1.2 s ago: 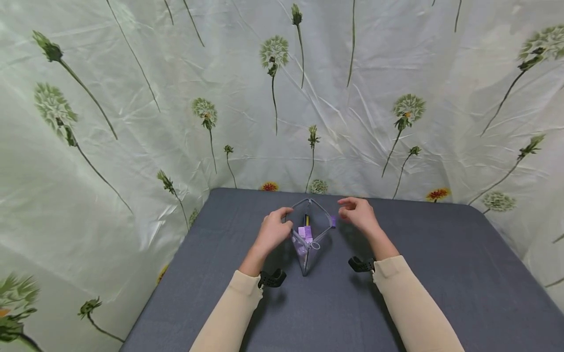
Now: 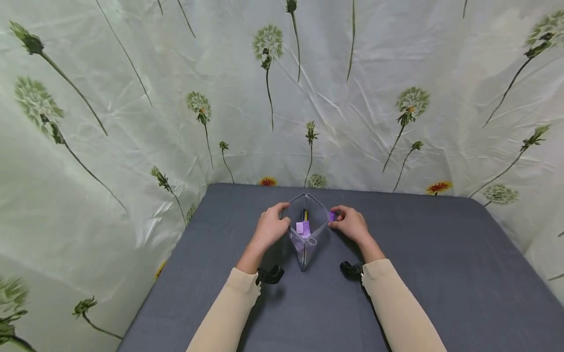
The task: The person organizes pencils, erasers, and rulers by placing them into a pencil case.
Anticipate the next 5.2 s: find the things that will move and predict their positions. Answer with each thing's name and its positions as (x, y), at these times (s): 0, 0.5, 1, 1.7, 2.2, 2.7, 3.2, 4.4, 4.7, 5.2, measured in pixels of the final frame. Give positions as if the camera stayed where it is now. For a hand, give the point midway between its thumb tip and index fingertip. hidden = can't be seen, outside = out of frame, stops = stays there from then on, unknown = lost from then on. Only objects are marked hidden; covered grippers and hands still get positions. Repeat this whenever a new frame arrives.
purple eraser: (332, 217) (332, 218) (334, 218) (337, 214) (339, 208) (341, 201) (332, 197) (299, 223) stops
right hand: (328, 217) (329, 219) (331, 219) (335, 216) (336, 210) (338, 203) (328, 199) (297, 214) (302, 208) (308, 204)

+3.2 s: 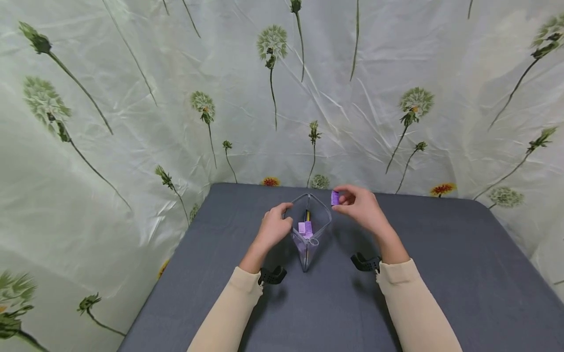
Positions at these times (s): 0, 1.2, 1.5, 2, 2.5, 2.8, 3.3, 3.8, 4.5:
translucent mesh pencil case: (308, 232) (307, 235) (307, 235) (308, 234) (308, 233) (309, 233) (316, 234) (324, 237) (331, 239)
purple eraser: (335, 198) (302, 223) (302, 223) (302, 223) (302, 223) (302, 223) hidden hidden hidden
left hand: (288, 212) (288, 212) (288, 212) (289, 212) (289, 211) (290, 212) (300, 216) (314, 216) (337, 224)
right hand: (331, 200) (300, 214) (305, 208) (311, 204) (319, 206) (325, 210) (342, 217) (359, 226) (364, 237)

